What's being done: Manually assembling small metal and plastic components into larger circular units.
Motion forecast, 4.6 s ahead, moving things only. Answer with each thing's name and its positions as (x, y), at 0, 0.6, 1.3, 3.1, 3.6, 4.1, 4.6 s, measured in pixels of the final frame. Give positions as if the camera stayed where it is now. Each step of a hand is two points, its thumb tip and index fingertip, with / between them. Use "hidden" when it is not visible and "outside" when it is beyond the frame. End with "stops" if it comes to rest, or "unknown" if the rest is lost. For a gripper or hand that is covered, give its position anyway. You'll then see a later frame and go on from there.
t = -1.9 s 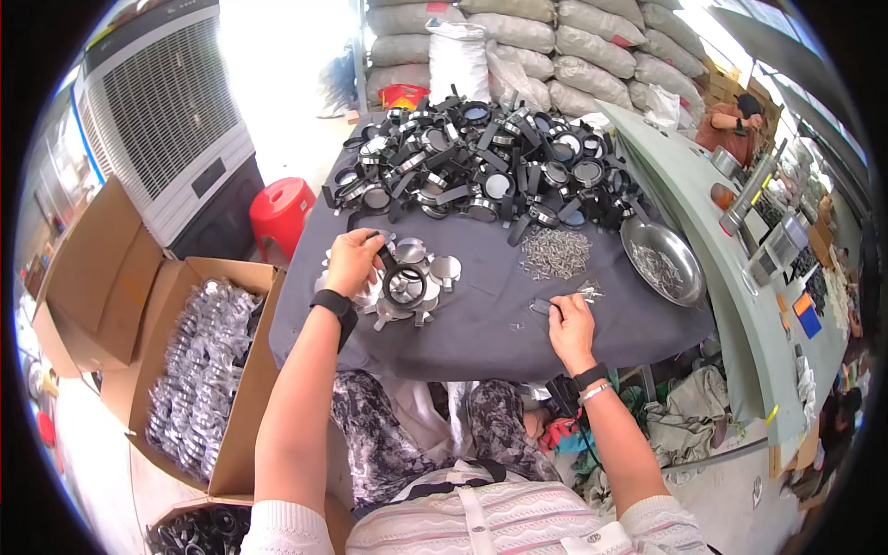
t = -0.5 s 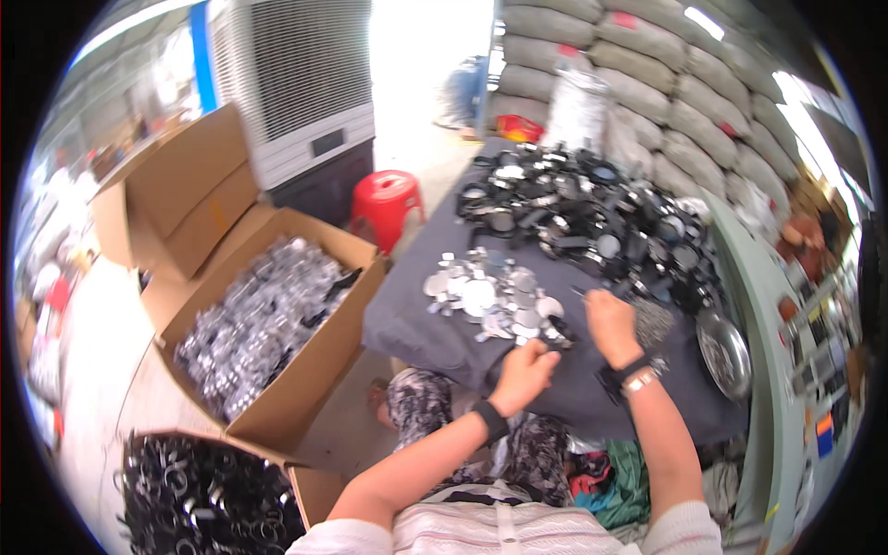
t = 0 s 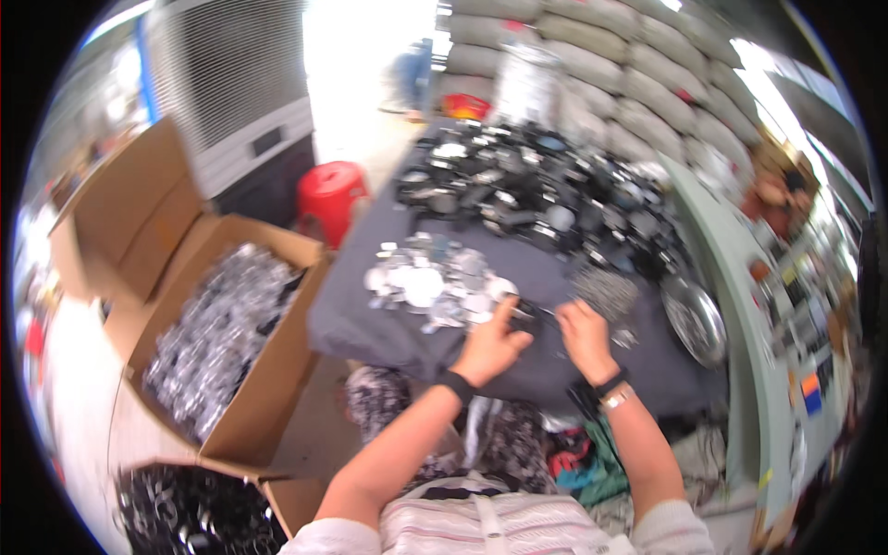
round metal lid with tab: (547, 311) (530, 307) (510, 302) stops
left hand: (523, 340)/(513, 296) (514, 338)/(504, 295) (504, 317)/(510, 308) (511, 325)/(516, 313) (501, 320)/(507, 310) stops
right hand: (563, 317)/(562, 314) (526, 317)/(530, 313) (550, 325)/(551, 318) (527, 331)/(531, 329) (546, 326)/(549, 324) (615, 344)/(615, 342) (618, 337)/(619, 336)

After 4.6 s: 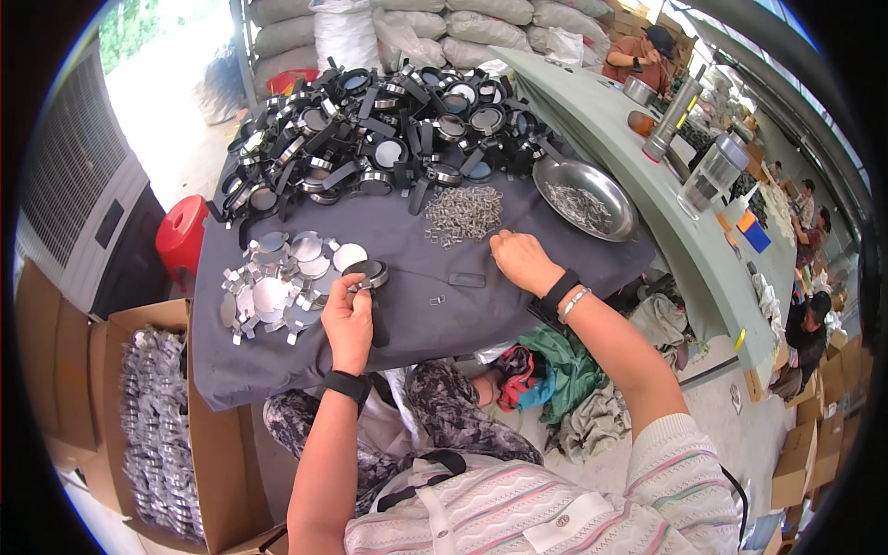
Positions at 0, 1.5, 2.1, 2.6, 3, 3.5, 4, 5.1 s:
black ring with handle and steel band: (365, 275) (360, 277) (359, 276) (360, 277) (360, 276) (360, 279) (365, 281) (384, 291)
small flat dark rectangular tool: (466, 279) (466, 279) (466, 279) (466, 279) (466, 279) (466, 279) hidden (395, 301)
left hand: (361, 293)/(361, 281) (357, 292)/(360, 282) (356, 294)/(360, 281) (353, 295)/(357, 283) (349, 292)/(352, 282) (354, 295)/(357, 283) (360, 296)/(364, 283) (371, 302)/(370, 303)
right hand: (499, 250)/(501, 249) (378, 279)/(377, 282) (378, 278)/(375, 281) (373, 283)/(374, 288) (370, 284)/(374, 286) (370, 287)/(376, 283) (371, 295)/(386, 276) (396, 309)/(392, 297)

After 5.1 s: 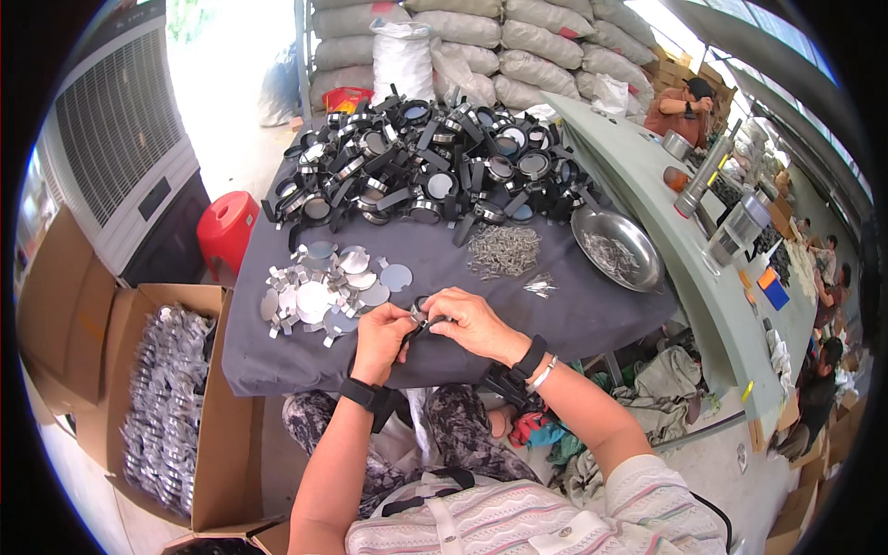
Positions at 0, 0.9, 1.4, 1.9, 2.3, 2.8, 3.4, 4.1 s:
small flat dark rectangular tool: (437, 321) hidden hidden (426, 302) (429, 310) (440, 300) (451, 289) (500, 303)
left hand: (412, 319)/(411, 320) (418, 330)/(405, 320) (418, 327)/(405, 319) (406, 313)/(411, 312) (412, 315)/(409, 318) (417, 329)/(406, 322) (408, 323)/(395, 321) (460, 281)/(458, 272)
right hand: (435, 329)/(434, 318) (425, 325)/(428, 314) (425, 317)/(426, 304) (427, 314)/(429, 300) (431, 320)/(431, 305) (426, 321)/(427, 304) (456, 298)/(463, 295) (503, 310)/(511, 308)

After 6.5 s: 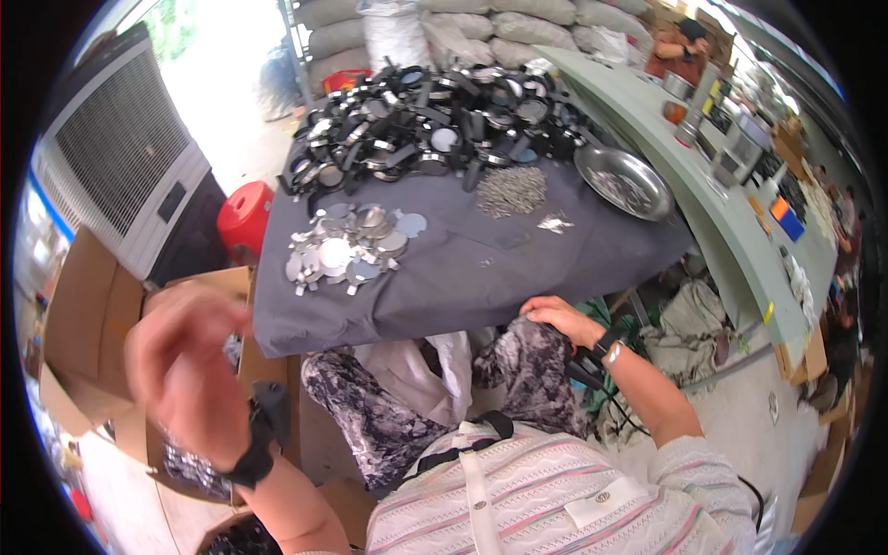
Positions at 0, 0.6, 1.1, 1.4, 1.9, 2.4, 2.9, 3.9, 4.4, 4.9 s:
black ring with handle and steel band: hidden hidden hidden hidden (270, 379) (378, 262) (379, 261) (432, 244) (435, 247) (426, 241)
round metal lid with tab: hidden hidden hidden hidden hidden (458, 251) (452, 251) hidden hidden (423, 235)
left hand: (181, 385)/(173, 316) outside outside (283, 542)/outside (215, 402)/(231, 401) (325, 266)/(324, 262) (360, 292)/(355, 295) (442, 275)/(417, 231) (444, 274)/(429, 236) (435, 259)/(430, 243)
right hand: (530, 318)/(524, 320) (509, 316)/(512, 313) (455, 302)/(451, 293) (417, 268)/(409, 258) (401, 243)/(404, 242) (466, 244)/(472, 242) (459, 246)/(466, 243) (446, 240)/(448, 235) (444, 250)/(447, 244) (439, 250)/(441, 245)

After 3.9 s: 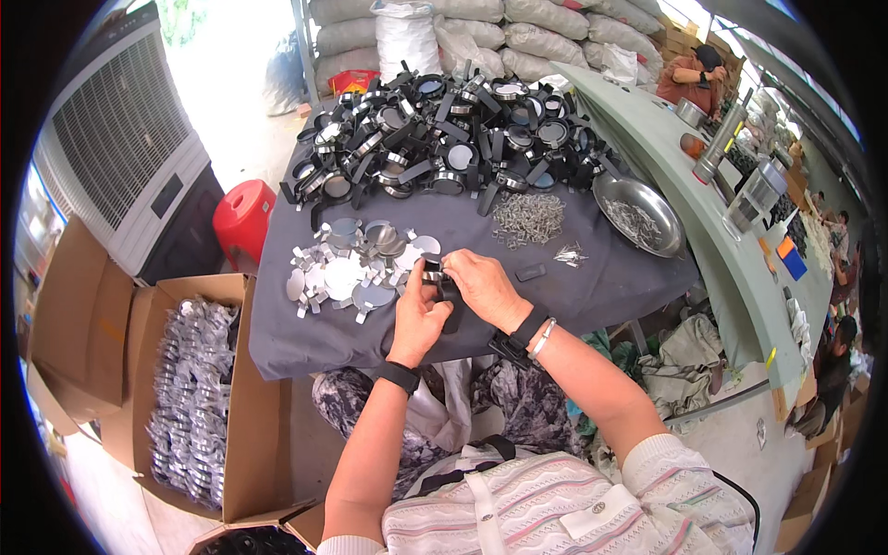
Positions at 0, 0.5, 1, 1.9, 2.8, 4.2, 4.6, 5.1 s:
small wire spring: (497, 295) (497, 295) (497, 295) (497, 295) (472, 293) hidden hidden hidden
left hand: (445, 307)/(420, 259) (447, 306)/(432, 265) (438, 291)/(434, 272) (431, 289)/(431, 278) (427, 289)/(430, 278) (423, 293)/(424, 281) (430, 288)/(429, 276) (430, 290)/(430, 279)
right hand: (452, 272)/(454, 267) (450, 282)/(453, 277) (444, 283)/(446, 277) (508, 263)/(509, 258) (480, 294)/(484, 289) (564, 269)/(563, 266) (550, 262)/(551, 259) (448, 287)/(444, 287)

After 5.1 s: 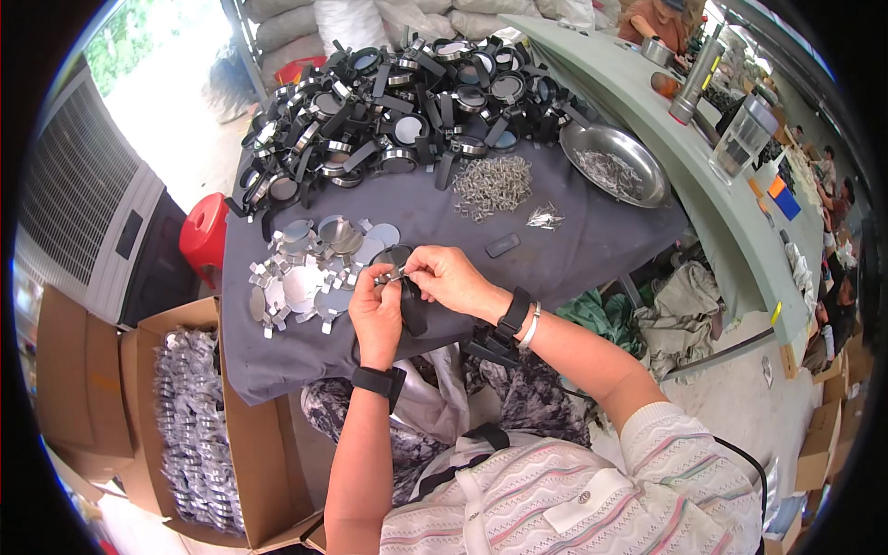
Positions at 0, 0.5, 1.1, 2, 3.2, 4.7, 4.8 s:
small flat dark rectangular tool: (502, 246) (502, 246) (502, 246) (493, 243) (469, 242) (500, 238) (500, 238)
left hand: (395, 282)/(393, 270) (392, 281)/(390, 269) (388, 274)/(387, 262) (386, 282)/(383, 283) (385, 285)/(381, 292) outside outside
right hand: (415, 276)/(410, 276) (414, 273)/(409, 274) (400, 266)/(401, 255) (507, 248)/(503, 236) (459, 246)/(468, 240) (505, 223)/(500, 205) (510, 218)/(505, 198)

